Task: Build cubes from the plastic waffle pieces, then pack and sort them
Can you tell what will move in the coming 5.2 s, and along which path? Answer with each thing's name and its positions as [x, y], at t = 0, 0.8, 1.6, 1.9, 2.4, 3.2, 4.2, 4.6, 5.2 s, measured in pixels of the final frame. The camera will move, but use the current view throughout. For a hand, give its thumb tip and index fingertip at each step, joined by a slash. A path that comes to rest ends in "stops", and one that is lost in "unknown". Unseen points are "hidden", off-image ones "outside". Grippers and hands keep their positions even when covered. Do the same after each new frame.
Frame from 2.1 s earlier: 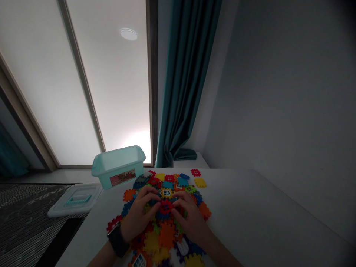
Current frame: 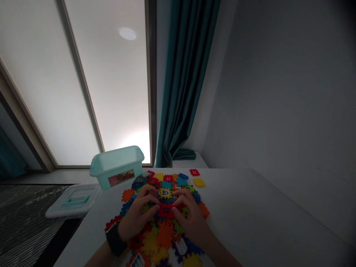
red waffle piece: [165, 211] [166, 209] [165, 206] [165, 205] [166, 206] [190, 189] [195, 172] stops
left hand: [159, 205]/[160, 209] [160, 206]/[158, 211] [160, 215]/[158, 200] [160, 214]/[159, 199] [162, 216]/[160, 200] [179, 204]/[182, 193] [178, 202]/[182, 195] stops
right hand: [174, 208]/[175, 211] [174, 207]/[172, 211] [174, 215]/[169, 206] [172, 215]/[169, 208] [173, 216]/[169, 208] [198, 194]/[194, 191] [201, 175]/[198, 172] stops

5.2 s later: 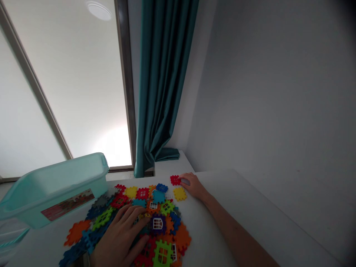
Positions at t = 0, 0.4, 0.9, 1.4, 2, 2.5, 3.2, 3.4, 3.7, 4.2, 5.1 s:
lime green waffle piece: [162, 255] [162, 255] [162, 255] [162, 255] [162, 255] [162, 256] [162, 244] [159, 244] [153, 246] [148, 251] [140, 246]
red waffle piece: [146, 252] [146, 252] [146, 252] [146, 252] [146, 252] [146, 252] [142, 250] [140, 248] [136, 249] [133, 258] hidden
left hand: [145, 235]/[154, 221] [146, 236]/[153, 221] [144, 234]/[152, 222] [132, 238]/[140, 229] [110, 247]/[120, 237] [111, 252]/[122, 238] [115, 257]/[127, 241] [121, 264]/[132, 245] outside/[140, 245] outside/[139, 241] outside/[128, 246]
right hand: [181, 184]/[178, 181] [181, 184]/[178, 181] [183, 183]/[178, 180] [165, 218]/[159, 214] [159, 241]/[152, 239] [160, 250]/[159, 245] outside/[155, 246] outside/[151, 248] outside/[147, 260] outside outside/[140, 248]

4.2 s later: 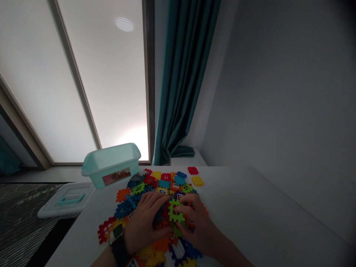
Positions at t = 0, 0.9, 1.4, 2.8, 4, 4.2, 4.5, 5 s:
lime green waffle piece: [176, 211] [170, 208] [170, 214] [167, 211] [167, 210] [168, 214] [169, 218] [172, 203]
red waffle piece: [166, 212] hidden hidden hidden hidden hidden hidden [175, 215]
left hand: [168, 227]/[172, 200] [162, 217]/[164, 202] [165, 220]/[165, 207] [158, 206]/[164, 204] [156, 216]/[165, 200] [156, 218]/[167, 204] [154, 220]/[169, 207] [161, 214]/[166, 198]
right hand: [183, 224]/[175, 213] [179, 221]/[173, 203] [180, 221]/[171, 202] [180, 216]/[173, 206] [182, 214]/[175, 205] [181, 215]/[173, 207] [180, 217]/[174, 213] [184, 211]/[180, 206]

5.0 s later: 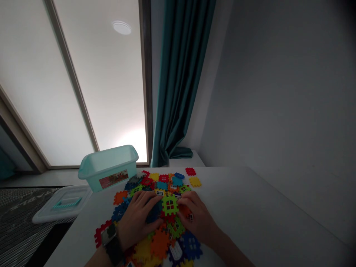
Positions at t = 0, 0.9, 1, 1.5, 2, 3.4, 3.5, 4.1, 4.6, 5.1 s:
lime green waffle piece: [170, 205] [166, 207] [167, 207] [180, 196] [171, 207] [183, 198] [189, 196] [211, 198] [213, 189] [207, 177]
left hand: [159, 216]/[163, 199] [157, 219]/[161, 201] [159, 216]/[161, 205] [157, 208]/[161, 204] [160, 213]/[161, 205] [169, 212]/[174, 202] [172, 211]/[178, 204] [187, 210]/[192, 206] [185, 208]/[192, 205] [184, 207]/[190, 204]
right hand: [181, 212]/[178, 207] [177, 216]/[172, 216] [179, 213]/[174, 213] [188, 195]/[189, 202] [185, 207]/[180, 207] [189, 206]/[185, 203] [195, 206]/[192, 203] [216, 207]/[210, 200] [217, 203]/[210, 194] [210, 185]/[204, 178]

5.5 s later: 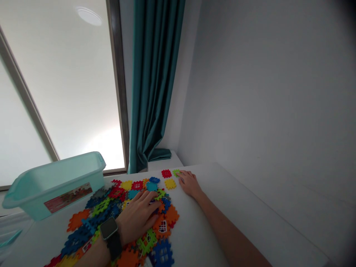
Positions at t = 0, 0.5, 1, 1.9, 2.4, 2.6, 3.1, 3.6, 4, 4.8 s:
purple waffle piece with white window: [150, 206] [150, 206] [150, 206] [150, 206] [150, 206] [151, 207] [154, 207] [155, 200] [156, 201] [154, 195]
left hand: [155, 214]/[162, 210] [155, 214]/[161, 209] [156, 215]/[162, 209] [139, 201]/[144, 195] [149, 212]/[150, 201] [149, 214]/[149, 202] [148, 211]/[148, 207] [149, 201]/[150, 202] [151, 213]/[156, 192] [150, 204]/[151, 189]
right hand: [180, 180]/[176, 174] [181, 181]/[176, 175] [180, 181]/[176, 175] [167, 188]/[162, 185] [159, 211]/[153, 204] [157, 215]/[151, 208] [158, 210]/[153, 210] [162, 200]/[159, 193] [163, 199]/[159, 192] [167, 200]/[161, 192]

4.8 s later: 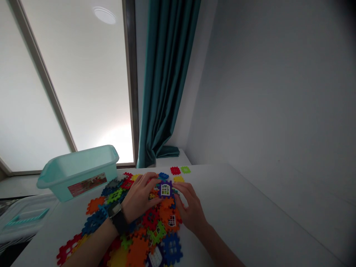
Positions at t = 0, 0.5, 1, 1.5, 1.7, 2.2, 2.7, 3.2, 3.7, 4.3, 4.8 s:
purple waffle piece with white window: [165, 190] [164, 190] [165, 191] [168, 197] [169, 196] [167, 192] [164, 189] [165, 190] [171, 193] [191, 194] [192, 195]
left hand: [161, 198]/[161, 184] [159, 198]/[160, 184] [160, 199]/[160, 185] [163, 197]/[164, 195] [164, 201]/[166, 189] [160, 200]/[165, 185] [157, 196]/[162, 182] [158, 200]/[164, 186] [162, 201]/[164, 196] [162, 203]/[164, 198] [160, 202]/[166, 195]
right hand: [177, 196]/[172, 187] [175, 197]/[170, 193] [174, 198]/[169, 193] [173, 194]/[171, 195] [173, 189]/[173, 194] [177, 187]/[174, 185] [173, 196]/[171, 187] [176, 198]/[169, 191] [177, 191]/[175, 189] [194, 190]/[192, 187] [176, 208]/[173, 193]

